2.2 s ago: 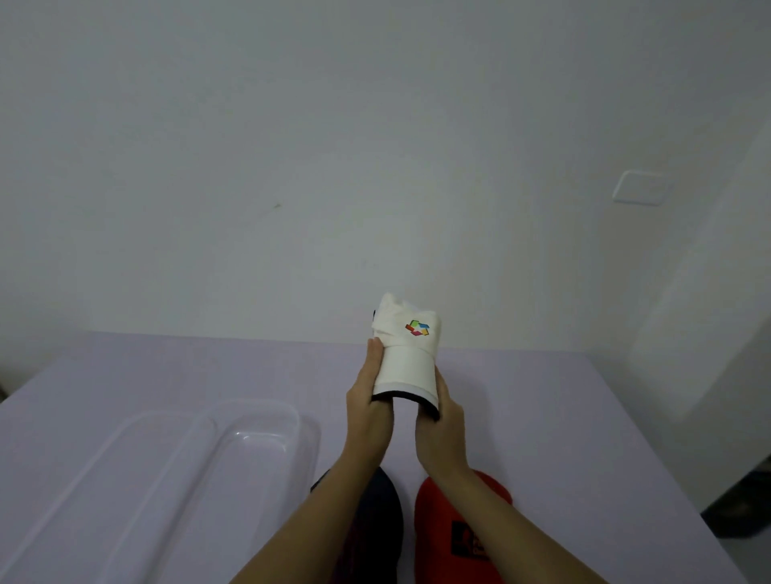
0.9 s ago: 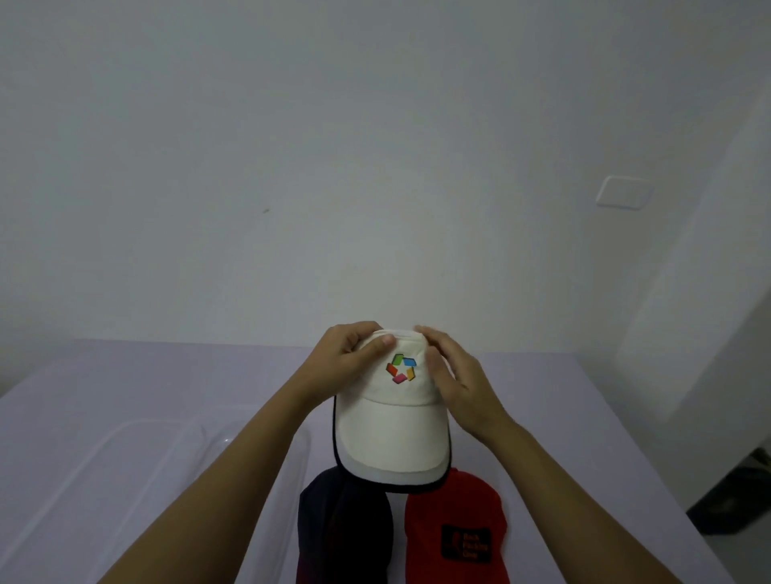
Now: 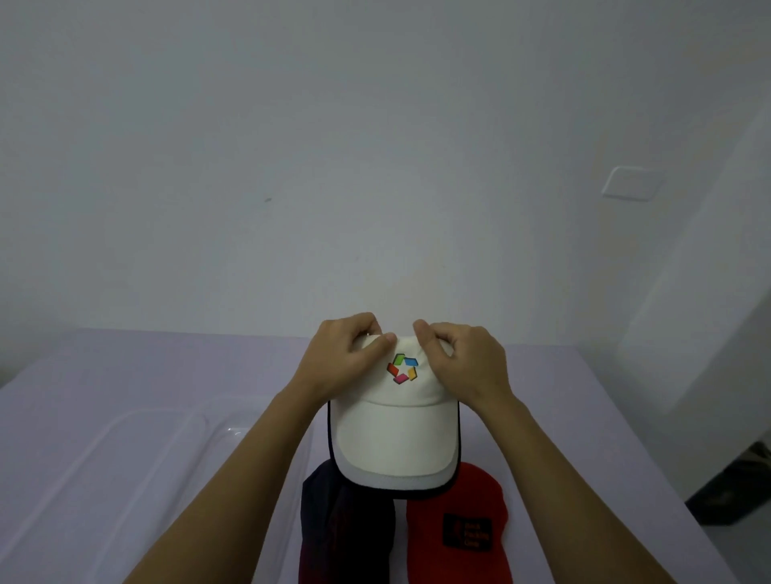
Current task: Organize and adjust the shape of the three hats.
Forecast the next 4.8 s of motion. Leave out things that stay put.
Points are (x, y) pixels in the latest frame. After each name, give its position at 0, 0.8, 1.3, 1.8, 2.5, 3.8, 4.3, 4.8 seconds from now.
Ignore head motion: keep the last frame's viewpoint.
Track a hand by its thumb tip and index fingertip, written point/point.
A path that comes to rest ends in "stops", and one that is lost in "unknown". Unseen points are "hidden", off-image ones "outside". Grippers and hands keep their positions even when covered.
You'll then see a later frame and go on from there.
white cap with colorful star logo: (395, 412) (400, 433) (400, 410) (390, 398) (396, 365) (384, 395) stops
left hand: (391, 332)/(379, 351) (402, 340)/(381, 372) (372, 314)/(359, 353) (361, 312)/(376, 334) (372, 366)/(378, 355) (378, 336)/(378, 332) (397, 334)/(371, 345) (407, 335)/(386, 343)
right hand: (419, 322)/(420, 346) (424, 337)/(415, 368) (453, 345)/(423, 346) (424, 367)/(398, 359) (419, 382)/(402, 364) (412, 411)/(395, 395) (413, 406)/(394, 390) (400, 413)/(384, 395)

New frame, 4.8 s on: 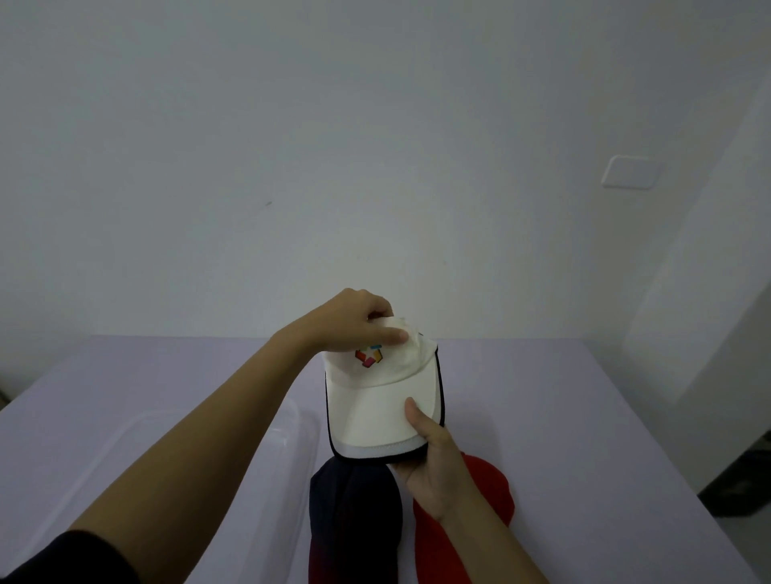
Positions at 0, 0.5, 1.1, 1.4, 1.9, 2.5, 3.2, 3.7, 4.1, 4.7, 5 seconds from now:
white cap with colorful star logo: (383, 388) (385, 388) (379, 394) (377, 397) (390, 382) (372, 377) (390, 420) (392, 419) (394, 423) (395, 416) (395, 416)
red cap with black patch: (448, 536) (448, 536) (448, 536) (448, 536) (448, 536) (448, 536) (448, 536) (448, 536) (448, 536) (448, 536) (461, 445)
left hand: (405, 328)/(385, 337) (413, 333)/(385, 346) (411, 336)/(378, 343) (407, 317)/(381, 334) (336, 302)/(333, 319) (352, 389)/(357, 391) (371, 420)/(359, 430) (374, 386)/(376, 383) (376, 388)/(374, 386) (419, 446)/(419, 449) (429, 471)/(424, 479)
right hand: (400, 405)/(385, 388) (391, 403)/(393, 375) (382, 412)/(385, 383) (383, 413)/(382, 387) (409, 394)/(398, 381) (391, 379)/(380, 387) (403, 423)/(426, 430) (399, 384)/(396, 376) (401, 391)/(406, 385) (494, 455)/(488, 451) (498, 476)/(499, 482)

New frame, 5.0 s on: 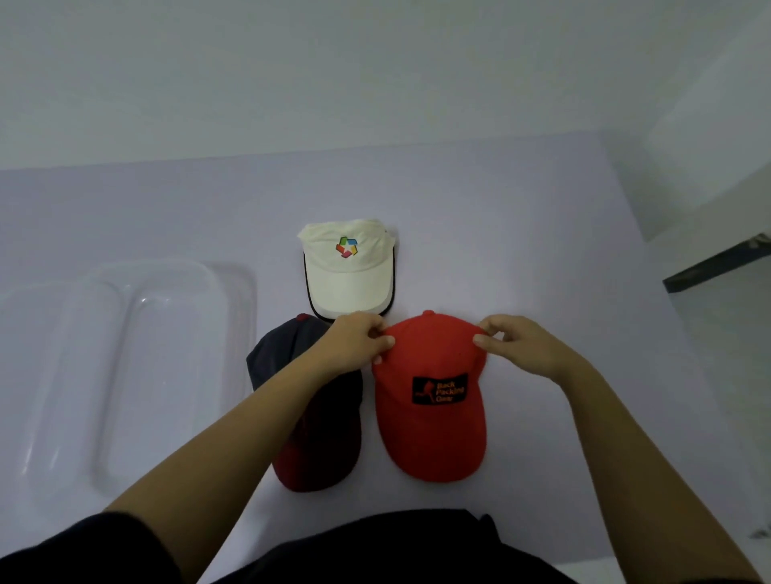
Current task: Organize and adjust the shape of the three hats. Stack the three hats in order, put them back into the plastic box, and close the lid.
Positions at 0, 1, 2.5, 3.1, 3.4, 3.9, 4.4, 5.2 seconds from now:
navy cap with maroon brim: (319, 415) (319, 415) (211, 424) (65, 413) (140, 418) (137, 405) stops
left hand: (391, 339)/(385, 345) (339, 313)/(340, 283) (165, 404)/(198, 370) (29, 390)/(66, 373) (115, 397)/(138, 383) (123, 333)/(118, 285) (400, 342)/(384, 308) (432, 356)/(430, 344)
right hand: (474, 338)/(474, 343) (504, 339)/(499, 306) (155, 395)/(158, 340) (171, 422)/(205, 394) (194, 430)/(211, 399) (182, 397)/(224, 366) (430, 388)/(484, 354) (409, 444)/(473, 379)

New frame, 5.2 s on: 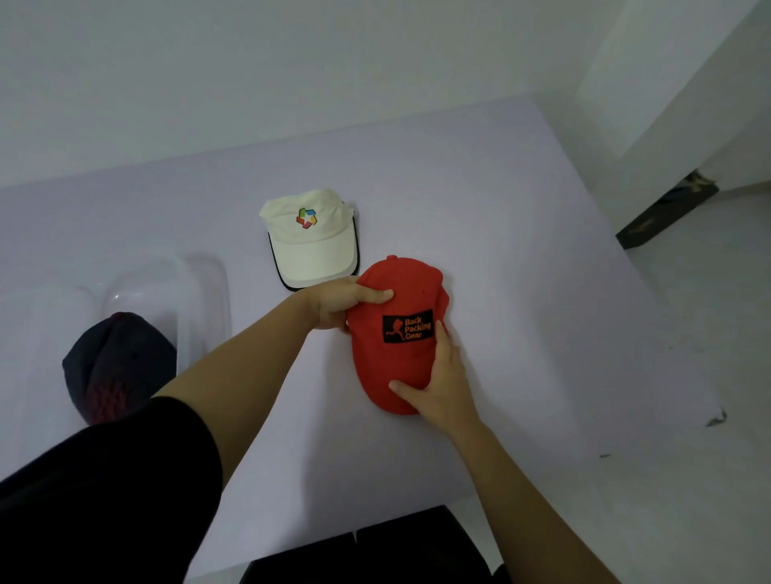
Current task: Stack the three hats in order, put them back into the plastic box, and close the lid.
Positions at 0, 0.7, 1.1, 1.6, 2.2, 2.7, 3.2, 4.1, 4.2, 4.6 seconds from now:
navy cap with maroon brim: (118, 371) (118, 371) (118, 371) (127, 396) (106, 410) (116, 404) (140, 400) (156, 408) stops
red cap with black patch: (398, 334) (0, 297) outside outside (24, 295) (81, 320) (95, 310) (36, 323) stops
left hand: (396, 300)/(395, 295) outside/(6, 231) outside outside (14, 283)/(37, 287) (78, 335)/(101, 336) (80, 305)/(91, 285) (88, 247)/(88, 214) (137, 220)/(135, 189) (271, 204)/(260, 185)
right hand: (385, 382)/(438, 318) (97, 400)/(144, 300) (49, 406)/(116, 322) (83, 376)/(151, 302) (74, 408)/(78, 377) (76, 391)/(83, 359) (88, 366)/(123, 340) (139, 294)/(167, 245) (180, 273)/(218, 224) (272, 277)/(344, 224)

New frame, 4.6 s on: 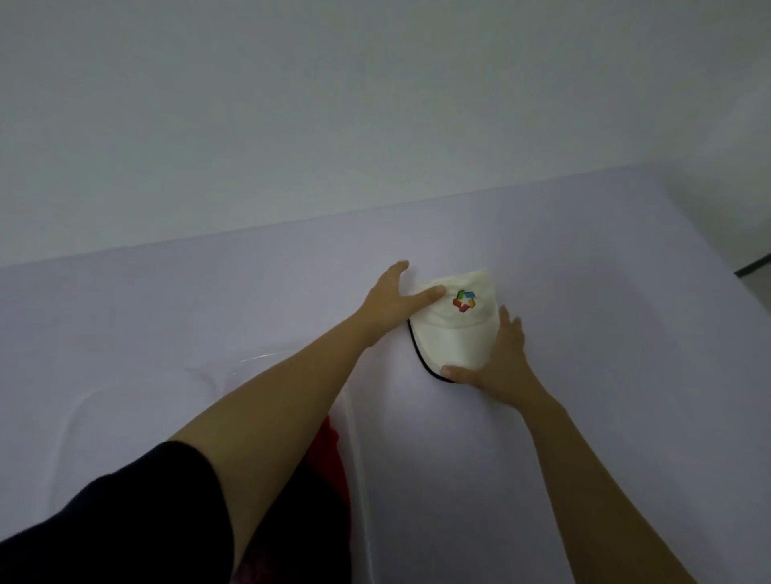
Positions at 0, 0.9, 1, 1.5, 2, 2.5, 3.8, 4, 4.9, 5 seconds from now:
white cap with colorful star logo: (455, 325) (263, 272) (219, 293) (216, 346) (257, 395) (254, 419) (273, 384) (270, 383) (260, 381) (260, 381)
navy cap with maroon brim: (304, 530) (304, 530) (287, 524) (274, 553) (275, 551) (273, 561) (277, 543) stops
red cap with black patch: (328, 454) (328, 454) (328, 454) (242, 460) (242, 460) (240, 480) (252, 425) stops
left hand: (443, 289)/(409, 262) (196, 248)/(218, 243) (143, 268)/(173, 260) (162, 348)/(175, 336) (227, 421)/(219, 416) (233, 425)/(208, 442) (235, 389)/(237, 382) (231, 379)/(224, 381) (187, 451)/(194, 414) (204, 499)/(205, 448)
right hand: (437, 370)/(500, 305) (245, 511)/(310, 374) (228, 538)/(290, 387) outside/(254, 436) outside/(262, 438) outside/(263, 453) (297, 377)/(309, 358) (296, 373)/(314, 355) (285, 464)/(292, 413) (264, 531)/(288, 457)

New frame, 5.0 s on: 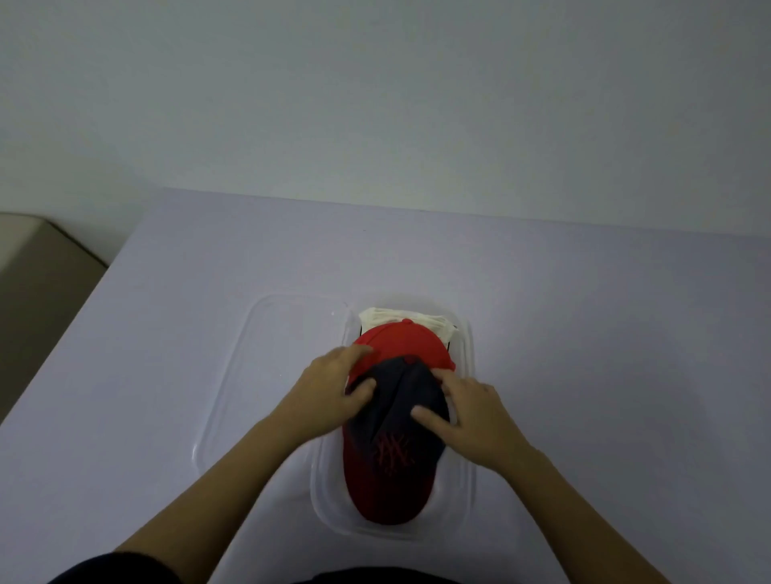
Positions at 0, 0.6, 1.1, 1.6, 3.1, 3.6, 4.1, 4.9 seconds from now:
clear plastic lid: (267, 383) (267, 383) (250, 385) (347, 330) (397, 418) stops
left hand: (372, 375)/(374, 344) (256, 399)/(198, 401) (220, 371)/(185, 343) (286, 320)/(269, 295) (356, 380)/(339, 347) (358, 384)/(341, 348) (357, 386)/(338, 347) (349, 406)/(317, 365)
right hand: (413, 408)/(423, 374) (451, 444)/(474, 403) (453, 443)/(474, 403) (438, 336)/(478, 294) (449, 388)/(473, 355) (450, 391)/(473, 358) (448, 393)/(473, 362) (461, 419)/(492, 397)

